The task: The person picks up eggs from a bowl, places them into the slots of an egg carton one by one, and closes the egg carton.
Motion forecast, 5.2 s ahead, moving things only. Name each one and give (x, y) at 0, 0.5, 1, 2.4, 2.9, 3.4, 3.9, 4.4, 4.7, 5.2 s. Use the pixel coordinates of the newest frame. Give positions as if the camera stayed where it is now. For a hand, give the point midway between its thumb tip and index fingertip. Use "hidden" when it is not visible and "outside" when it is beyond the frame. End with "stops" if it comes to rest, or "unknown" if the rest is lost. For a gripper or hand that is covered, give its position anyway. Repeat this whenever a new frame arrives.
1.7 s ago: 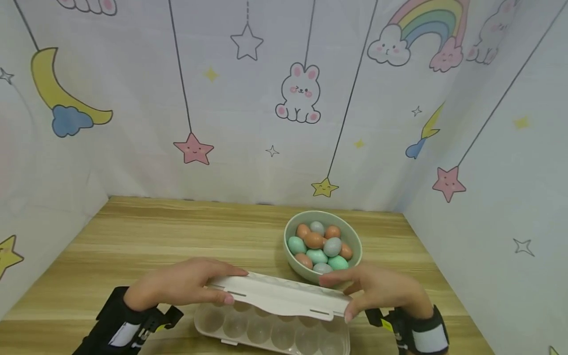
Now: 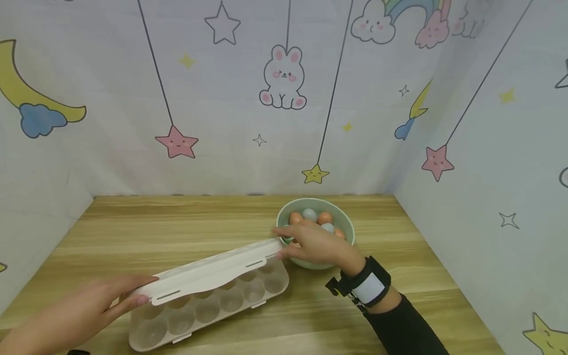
white plastic egg carton: (209, 294) (203, 292) (195, 287) (196, 262) (193, 254) (194, 245) (195, 240) (189, 242) stops
left hand: (153, 286) (146, 291) (142, 288) (165, 265) (185, 269) (187, 260) (211, 254) (264, 257) (279, 253) (284, 237)
right hand: (270, 242) (272, 266) (261, 276) (214, 259) (208, 251) (216, 246) (273, 223) (326, 211) (330, 213) (330, 219)

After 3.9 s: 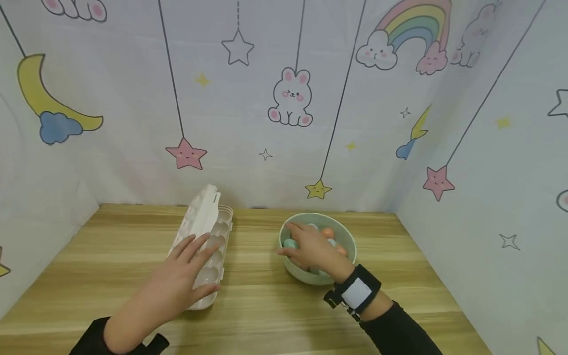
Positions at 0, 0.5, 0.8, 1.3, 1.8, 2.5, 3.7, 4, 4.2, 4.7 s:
white plastic egg carton: (201, 248) (195, 250) (195, 250) (195, 250) (195, 250) (195, 250) (202, 252) (216, 258) (224, 262) (223, 264)
pale green bowl: (318, 248) (318, 248) (317, 249) (317, 251) (313, 256) (307, 258) stops
grey egg: (327, 247) (327, 247) (327, 247) (325, 252) (320, 258) (316, 261) stops
left hand: (217, 262) (269, 267) (283, 264) (288, 249) (285, 253) (275, 259) (205, 262) (219, 269) (228, 274) (244, 241)
right hand: (277, 234) (329, 224) (332, 226) (333, 232) (327, 250) (328, 257) (331, 250) (329, 249) (326, 248) (321, 247)

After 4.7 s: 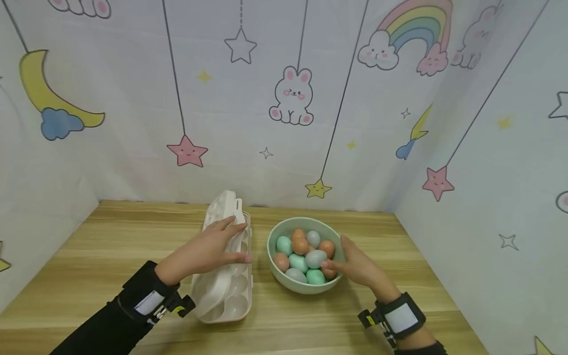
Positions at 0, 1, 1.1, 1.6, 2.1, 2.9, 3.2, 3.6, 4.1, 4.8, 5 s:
white plastic egg carton: (224, 261) (218, 262) (218, 263) (224, 263) (224, 263) (211, 258) stops
left hand: (244, 239) (224, 236) (222, 235) (220, 243) (243, 254) (178, 235) (178, 233) (181, 238) (189, 235) stops
right hand: (321, 245) (236, 269) (233, 273) (237, 285) (235, 286) (242, 284) (244, 282) (240, 280) (239, 279) (252, 252) (265, 245)

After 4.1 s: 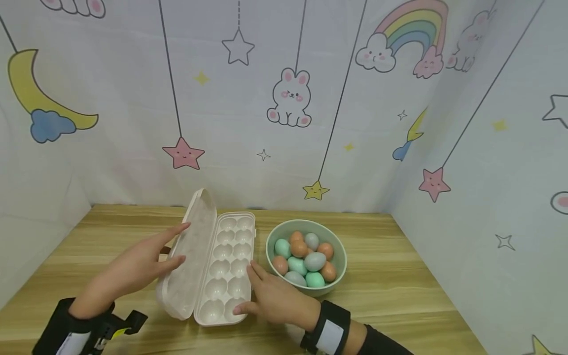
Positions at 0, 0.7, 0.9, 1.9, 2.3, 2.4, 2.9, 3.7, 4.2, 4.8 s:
brown egg: (299, 248) (299, 248) (299, 248) (296, 247) (296, 242) (295, 240) (275, 224) (234, 221) (232, 225) (220, 227)
left hand: (186, 239) (188, 239) (189, 238) (192, 241) (190, 242) (188, 242) (193, 244) (201, 247) (203, 248) (195, 250)
right hand: (238, 283) (252, 256) (264, 248) (287, 248) (292, 242) (290, 240) (267, 222) (232, 218) (232, 224) (219, 226)

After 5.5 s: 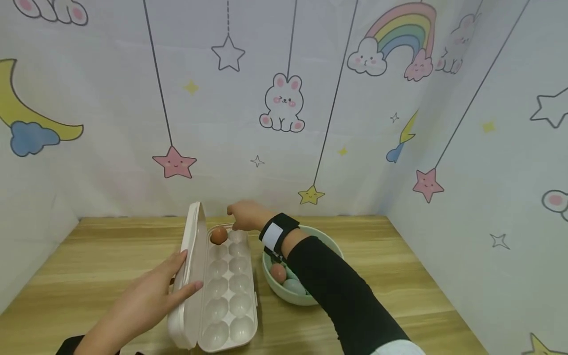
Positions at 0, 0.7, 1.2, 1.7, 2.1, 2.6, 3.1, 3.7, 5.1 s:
grey egg: (312, 269) (312, 269) (312, 269) (313, 267) (314, 267) (310, 260) (302, 251) (284, 236) (236, 232)
right hand: (228, 221) (265, 225) (292, 254) (308, 267) (307, 265) (304, 259) (296, 247) (277, 234) (233, 228)

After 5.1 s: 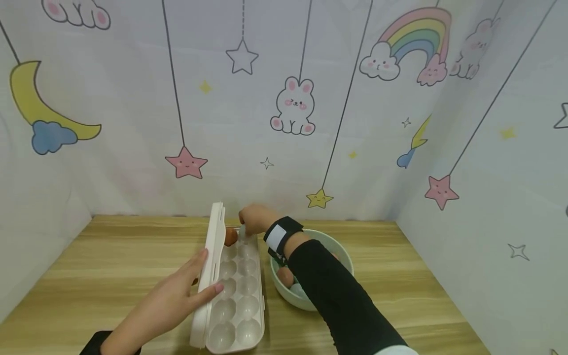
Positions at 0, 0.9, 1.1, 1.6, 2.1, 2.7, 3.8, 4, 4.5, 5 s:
right hand: (242, 229) (243, 227) (243, 226) (253, 226) (274, 223) (295, 233) (277, 259) (278, 260) (283, 261) (280, 255)

